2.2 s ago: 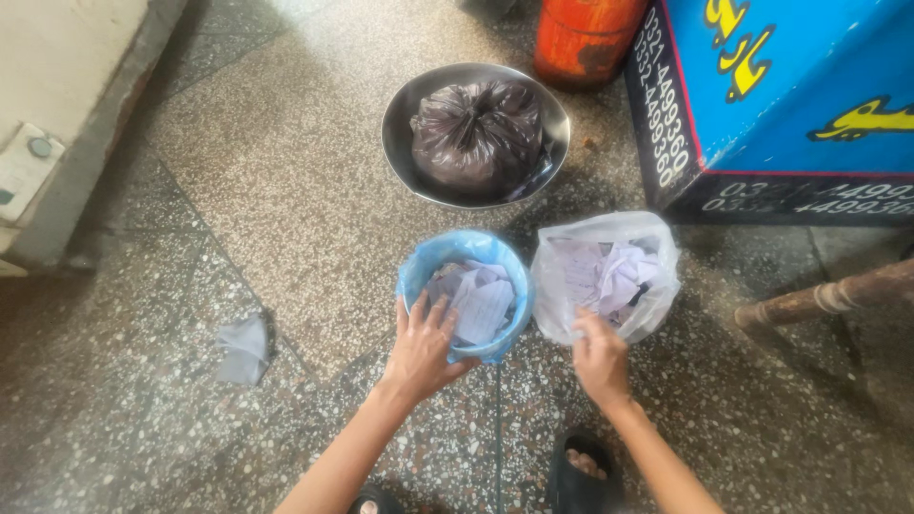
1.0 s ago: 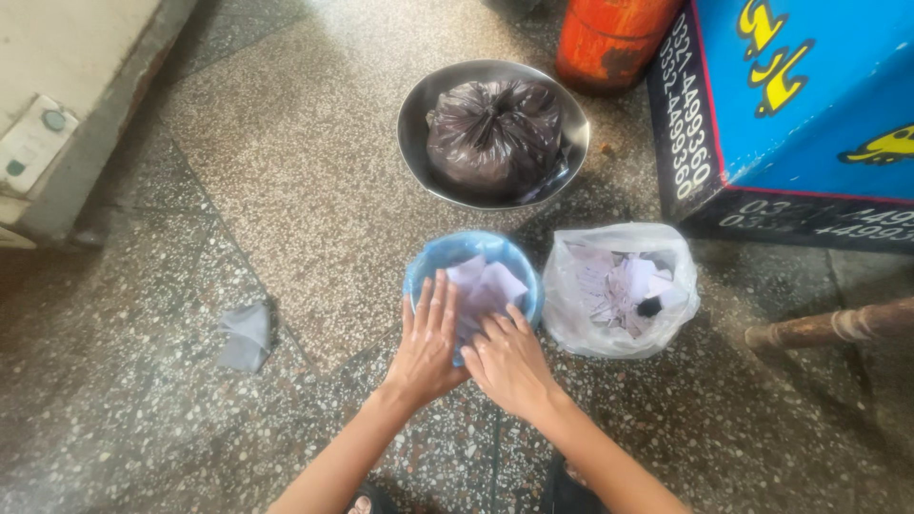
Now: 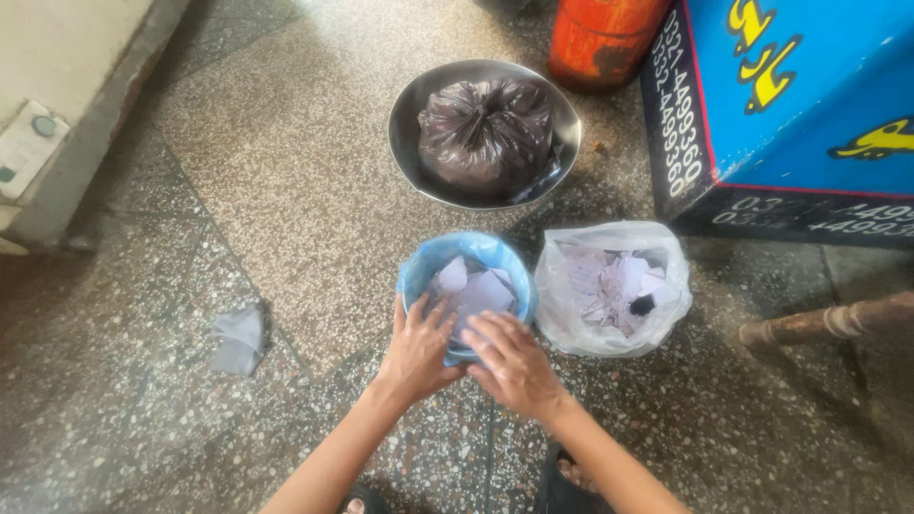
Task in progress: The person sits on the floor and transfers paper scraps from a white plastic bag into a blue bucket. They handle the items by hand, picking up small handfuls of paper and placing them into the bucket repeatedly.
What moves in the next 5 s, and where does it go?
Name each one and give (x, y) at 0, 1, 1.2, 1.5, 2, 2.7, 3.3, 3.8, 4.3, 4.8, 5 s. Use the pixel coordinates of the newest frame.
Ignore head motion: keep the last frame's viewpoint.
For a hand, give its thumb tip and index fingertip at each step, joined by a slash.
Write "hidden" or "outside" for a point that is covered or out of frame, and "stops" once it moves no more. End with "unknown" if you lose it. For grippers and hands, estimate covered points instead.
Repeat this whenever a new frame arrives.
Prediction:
torn white paper piece: hidden (590, 291) (590, 279) (590, 265) (472, 294) (487, 283) stops
folded lined paper scrap: hidden hidden hidden hidden hidden hidden (603, 303) (609, 289) (462, 290) (475, 299) (475, 310)
left hand: (468, 370)/(454, 309) (480, 369)/(445, 287) (480, 367)/(445, 285) (478, 368)/(443, 285) (465, 361)/(443, 283) (468, 365)/(453, 310) (476, 371)/(448, 315) (475, 369)/(449, 306) (472, 366)/(438, 285) (459, 367)/(454, 304) (476, 372)/(449, 313)
right hand: (471, 360)/(470, 327) (569, 338)/(571, 317) (573, 321)/(588, 288) (574, 311)/(596, 274) (454, 359)/(488, 375) (459, 356)/(461, 326) (562, 326)/(575, 310) (626, 303)/(632, 283) (466, 347)/(474, 303) (464, 357)/(468, 340) (522, 328)/(527, 309)

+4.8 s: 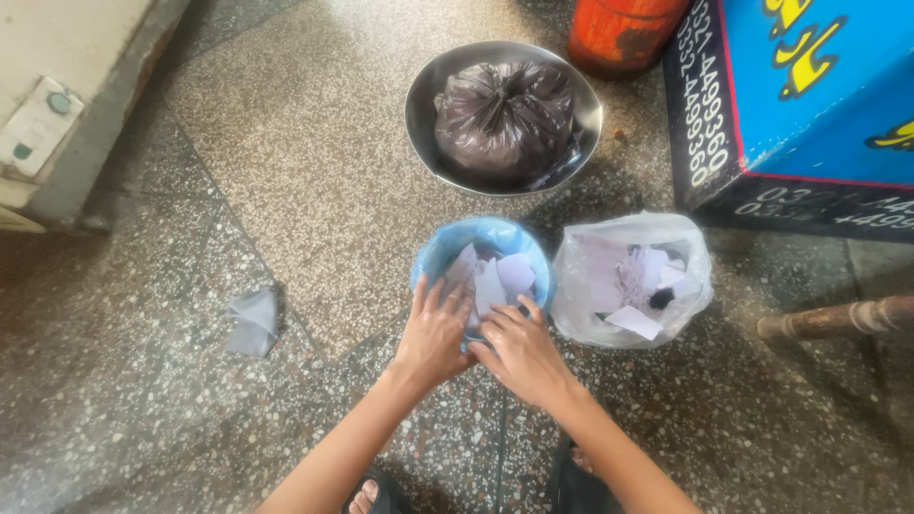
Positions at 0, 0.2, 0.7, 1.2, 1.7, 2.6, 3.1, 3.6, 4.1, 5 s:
rectangular white paper slip: (634, 323) (634, 323) (640, 312) (511, 261) (506, 282) (505, 291) (505, 291) (505, 291) hidden hidden
large white paper piece: hidden hidden hidden hidden hidden (615, 295) (620, 284) (615, 242) (497, 282) (479, 293)
left hand: (470, 355)/(466, 291) (487, 360)/(461, 301) (485, 357)/(459, 293) (487, 356)/(453, 271) (486, 357)/(465, 297) (487, 357)/(464, 297) (485, 357)/(462, 296) (489, 359)/(456, 274) (487, 356)/(466, 281) (486, 350)/(462, 270)
right hand: (476, 344)/(480, 328) (535, 317)/(541, 298) (609, 340)/(628, 315) (487, 322)/(502, 273) (489, 324)/(495, 325) (576, 323)/(596, 300) (588, 320)/(603, 300) (557, 295)/(568, 259) (481, 307)/(486, 309) (480, 287)/(488, 270)

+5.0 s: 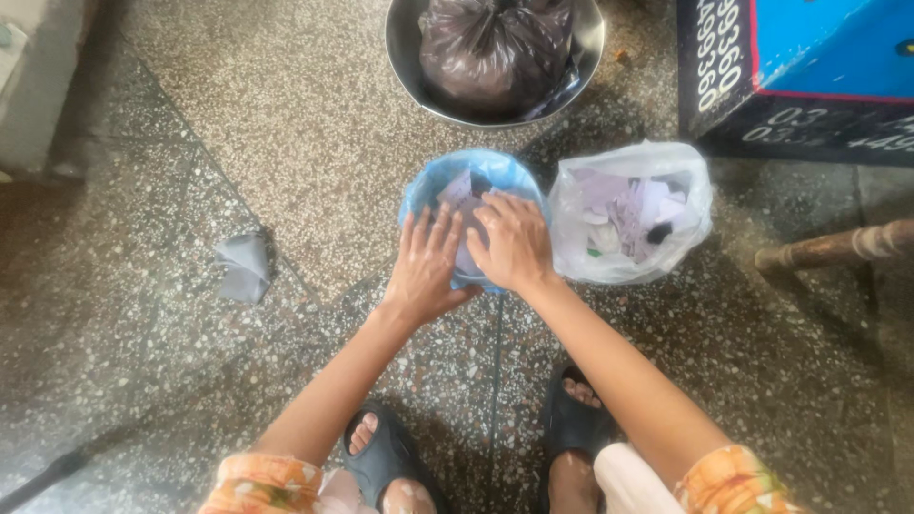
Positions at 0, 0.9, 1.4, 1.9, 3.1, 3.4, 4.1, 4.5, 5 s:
pale lilac paper scrap: (601, 191) (601, 191) (601, 191) (601, 191) (612, 179) (487, 225) stops
left hand: (480, 294)/(454, 213) (493, 287)/(440, 208) (492, 287)/(440, 209) (491, 292)/(446, 214) (490, 296)/(443, 218) (472, 286)/(436, 213) (487, 295)/(454, 236) stops
right hand: (473, 230)/(481, 212) (468, 228)/(484, 176) (469, 226)/(483, 183) (503, 227)/(515, 196) (560, 235)/(579, 191) (463, 273)/(472, 276) (593, 221)/(607, 201) (600, 238)/(613, 215) (602, 231)/(612, 205)

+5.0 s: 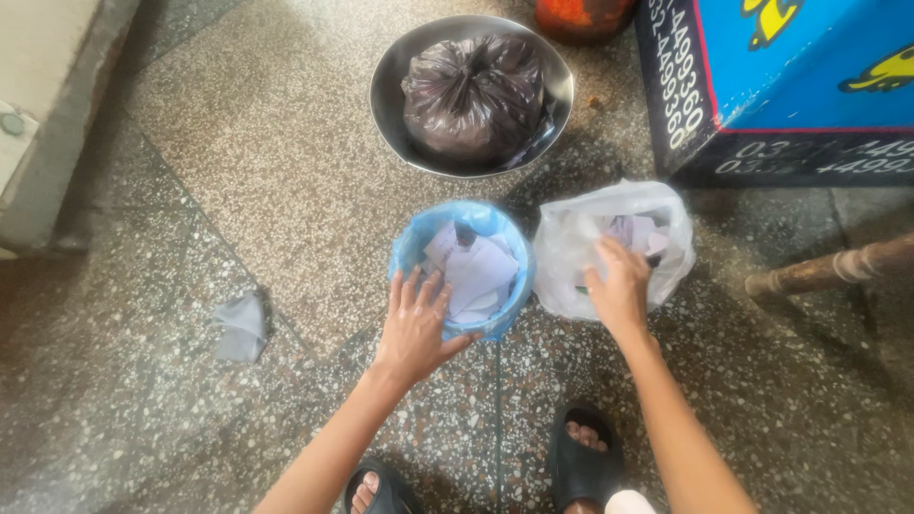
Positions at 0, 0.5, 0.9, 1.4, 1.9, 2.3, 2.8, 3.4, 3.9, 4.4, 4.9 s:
small clear plastic bag: (583, 246) (571, 206) (458, 255) (468, 268) (451, 292) stops
green and white wrapper: hidden hidden hidden hidden hidden hidden (607, 266) (598, 266) (472, 251) (463, 250) (449, 257)
left hand: (480, 337)/(444, 285) (477, 337)/(437, 276) (478, 339)/(431, 263) (484, 342)/(446, 280) (479, 340)/(445, 282) (477, 341)/(443, 283) (478, 339)/(443, 283) (477, 340)/(442, 284) (483, 340)/(427, 264) (478, 338)/(440, 288) (480, 339)/(446, 294)
right hand: (588, 268)/(596, 243) (607, 238)/(597, 230) (456, 298)/(440, 260) (462, 305)/(462, 303) (547, 253)/(538, 245) (581, 296)/(578, 276) (640, 252)/(636, 232) (616, 286)/(621, 269) (507, 266)/(510, 246) (474, 287)/(465, 279) (483, 262)/(475, 260)

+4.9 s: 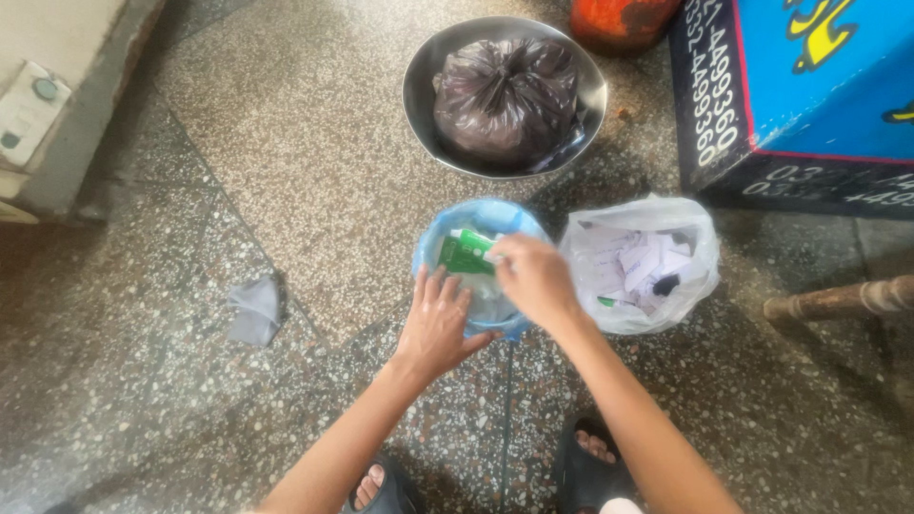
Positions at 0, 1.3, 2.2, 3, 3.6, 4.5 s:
paper scrap with handwriting: hidden (581, 211) (484, 278) (484, 278) (484, 278) hidden
white notepaper scrap: hidden hidden hidden (648, 257) (539, 212) (490, 260)
left hand: (496, 337)/(464, 290) (498, 335)/(454, 257) (497, 333)/(468, 271) (496, 334)/(468, 273) (500, 334)/(458, 257) (496, 335)/(469, 273)
right hand: (504, 261)/(496, 258) (525, 284)/(559, 231) (542, 257)/(545, 240) (621, 282)/(643, 255) (529, 284)/(537, 238) (518, 277)/(512, 266)

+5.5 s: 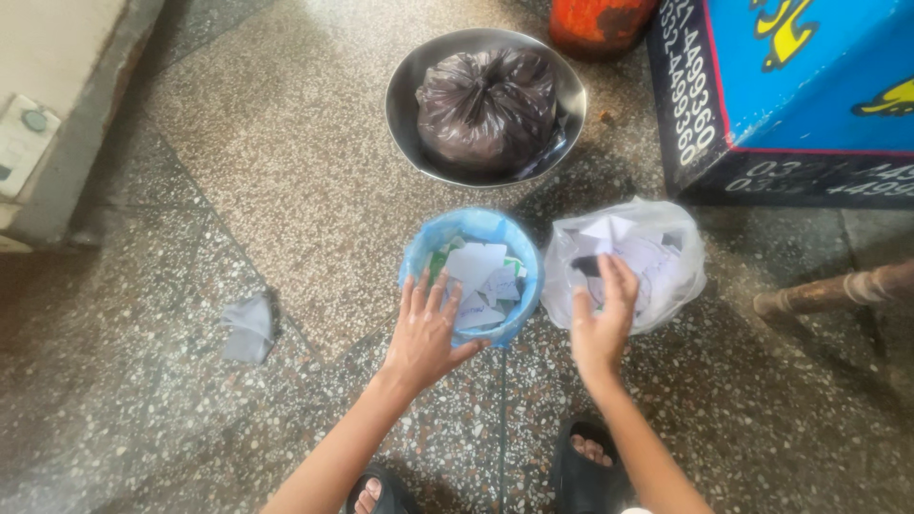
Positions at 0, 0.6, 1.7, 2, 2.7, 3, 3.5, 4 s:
small black scrap: (588, 266) (472, 305) stops
small white paper strip: hidden hidden hidden (612, 282) (517, 244) (491, 291) stops
right hand: (578, 286)/(597, 254) (482, 307)/(484, 290) (592, 301)/(599, 283) (590, 307)/(604, 279) (502, 305)/(506, 270) (475, 329)/(477, 307) (563, 309)/(575, 307) (594, 292)/(605, 278)

